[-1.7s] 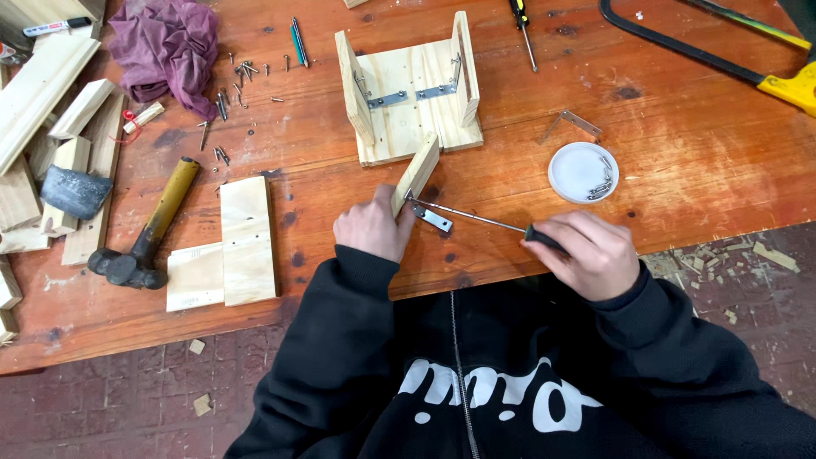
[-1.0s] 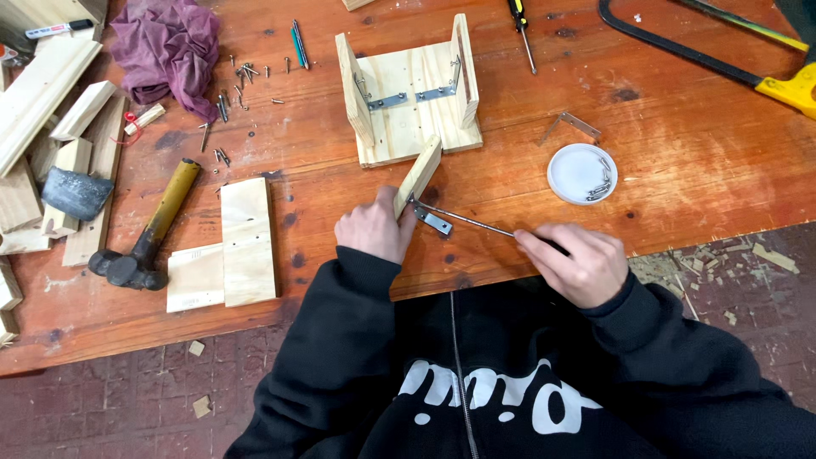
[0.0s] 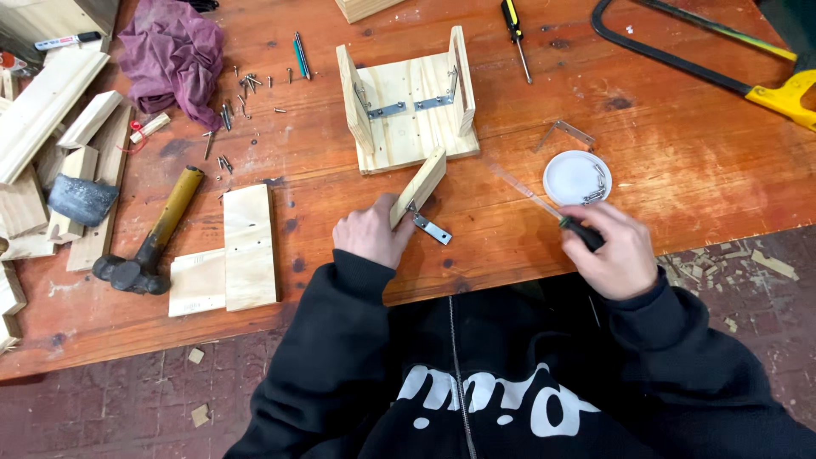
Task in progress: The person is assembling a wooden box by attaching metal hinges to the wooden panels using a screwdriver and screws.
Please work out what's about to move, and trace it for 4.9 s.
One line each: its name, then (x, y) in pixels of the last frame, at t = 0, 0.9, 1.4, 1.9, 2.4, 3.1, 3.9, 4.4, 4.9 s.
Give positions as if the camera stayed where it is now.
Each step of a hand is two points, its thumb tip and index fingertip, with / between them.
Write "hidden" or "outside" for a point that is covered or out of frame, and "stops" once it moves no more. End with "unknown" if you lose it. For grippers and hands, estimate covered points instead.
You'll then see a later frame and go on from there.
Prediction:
green and black screwdriver: (553, 212) (526, 181) (533, 194) stops
wooden panel with metal bracket: (418, 187) (414, 197) (430, 211) (475, 164) (499, 157) (457, 122) (414, 144) stops
wooden box base with two sides: (411, 112) (411, 112) (411, 112) (411, 112) (410, 112) (430, 206) stops
left hand: (409, 220)/(394, 205) (404, 214)/(392, 196) (429, 220)/(424, 206) (403, 173)/(402, 153) (463, 176)/(435, 146) (503, 291)/(453, 250) (490, 257)/(442, 204) stops
right hand: (563, 230)/(558, 214) (528, 201)/(535, 183) (443, 213)/(426, 183) (501, 180)/(506, 155) (521, 170)/(529, 146) (481, 130)/(491, 107) (432, 148)/(435, 134) (429, 152)/(428, 135) (430, 151)/(423, 132)

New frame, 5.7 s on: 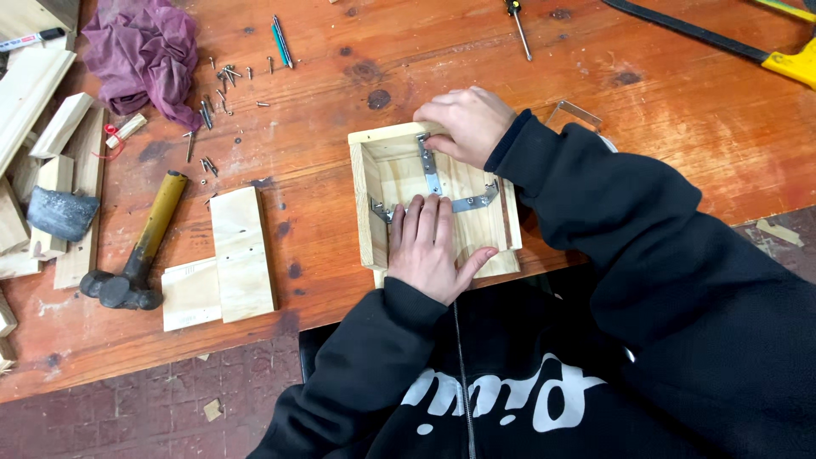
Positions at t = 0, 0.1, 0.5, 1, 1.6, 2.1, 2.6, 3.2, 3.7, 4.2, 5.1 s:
wooden panel with metal bracket: (408, 139) (408, 138) (409, 139) (417, 125) stops
small metal screw: hidden hidden hidden hidden hidden hidden hidden (601, 157) (535, 160) (452, 164) (431, 178)
left hand: (494, 250)/(446, 200) (493, 248)/(446, 200) (496, 245)/(444, 201) (500, 234)/(448, 193) (499, 231)/(453, 190) (501, 230)/(454, 189) (502, 231)/(454, 189) (500, 230)/(454, 189) stops
right hand: (427, 144)/(421, 123) (425, 144)/(419, 123) (423, 145)/(417, 122) (556, 133)/(558, 121) (589, 184)/(589, 183) (588, 183)/(584, 181) (585, 177)/(579, 172) (603, 161)/(595, 153) (590, 167)/(586, 163) (461, 169)/(457, 162) (438, 177)/(437, 173)

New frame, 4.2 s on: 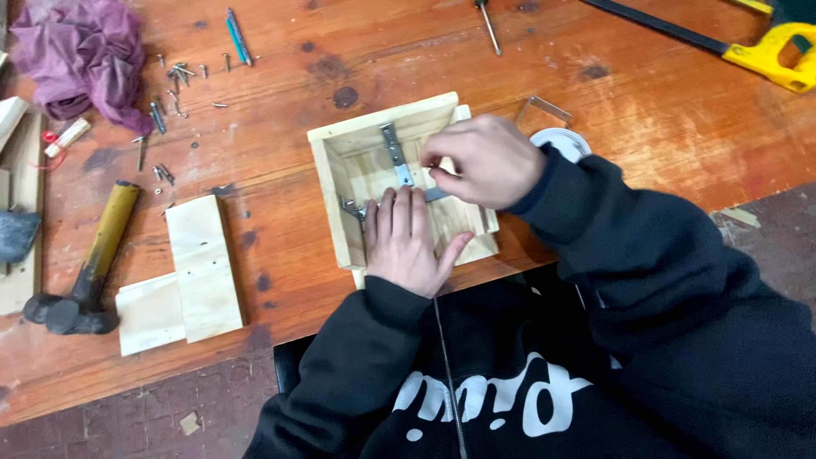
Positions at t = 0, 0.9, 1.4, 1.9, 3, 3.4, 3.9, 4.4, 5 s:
green and black screwdriver: (516, 184) (516, 184) (516, 184) (516, 184) (516, 184) (516, 184) (516, 184) (510, 183) (630, 116)
small metal screw: (423, 167) (403, 180) (405, 181) (409, 182) stops
right hand: (433, 172)/(428, 165) (411, 178)/(409, 174) (412, 176)/(410, 179) (422, 181)/(412, 183) (406, 180)/(417, 172) (413, 179)/(420, 175) (482, 147)/(484, 141) (521, 222)/(533, 198) (668, 128)/(741, 85)

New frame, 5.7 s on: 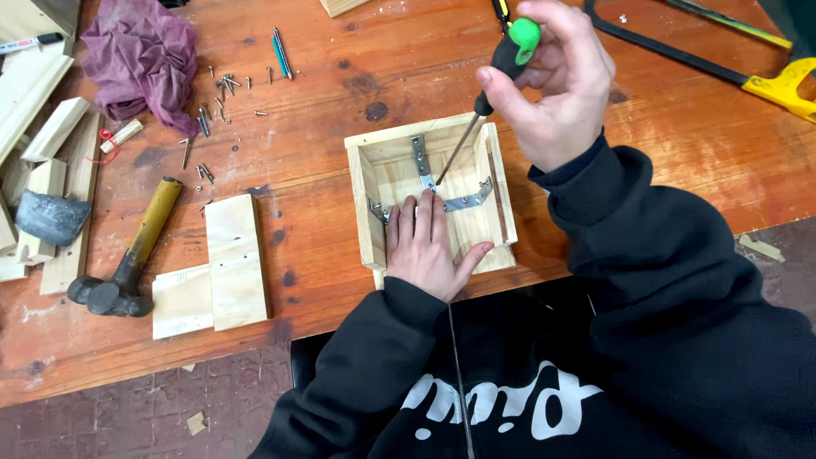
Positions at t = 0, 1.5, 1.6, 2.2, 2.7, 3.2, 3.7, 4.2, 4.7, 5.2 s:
green and black screwdriver: (487, 99) (447, 112) (444, 114) (439, 113) (443, 114) (441, 113) (447, 113) (441, 113) stops
right hand: (480, 68)/(520, 17) (425, 110)/(456, 47) (422, 113)/(448, 57) (429, 108)/(440, 61) (452, 102)/(451, 43) (423, 103)/(448, 49) (431, 105)/(460, 56) (441, 108)/(450, 47) (438, 112)/(441, 55) (423, 103)/(444, 54)

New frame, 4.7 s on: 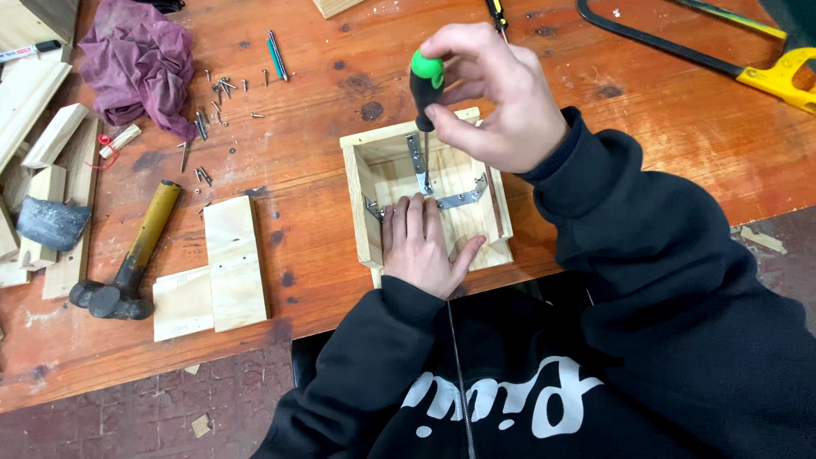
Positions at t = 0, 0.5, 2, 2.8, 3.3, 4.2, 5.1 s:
right hand: (429, 110)/(429, 54) (414, 102)/(432, 53) (434, 110)/(433, 56) (438, 118)/(439, 67) (438, 103)/(441, 48) (426, 97)/(430, 45) (422, 91)/(436, 50)

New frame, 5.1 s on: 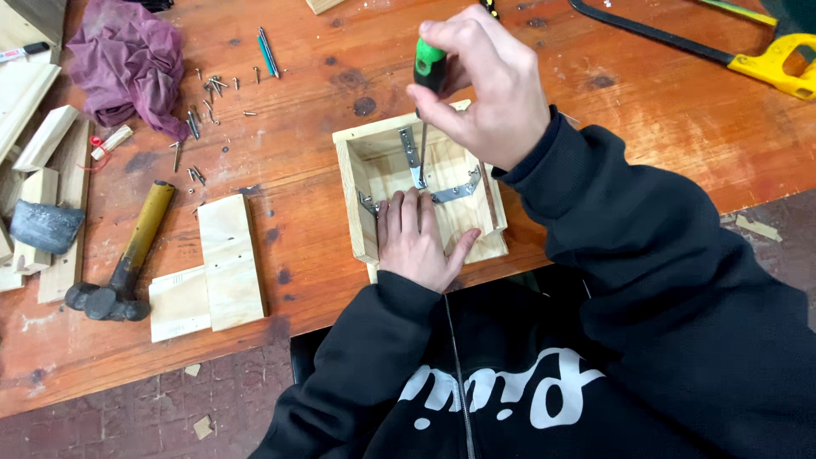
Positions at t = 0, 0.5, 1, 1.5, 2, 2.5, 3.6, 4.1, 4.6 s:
green and black screwdriver: (426, 102) (411, 108) (419, 105) (413, 109) (420, 102) (420, 107) (528, 58) (526, 172) (504, 185)
right hand: (412, 83)/(423, 40) (407, 107)/(404, 50) (406, 106)/(412, 36) (404, 106)/(399, 43) (407, 106)/(417, 33) (417, 109)/(411, 44) (530, 44)/outside (524, 186)/(552, 189) (501, 203)/(519, 195)

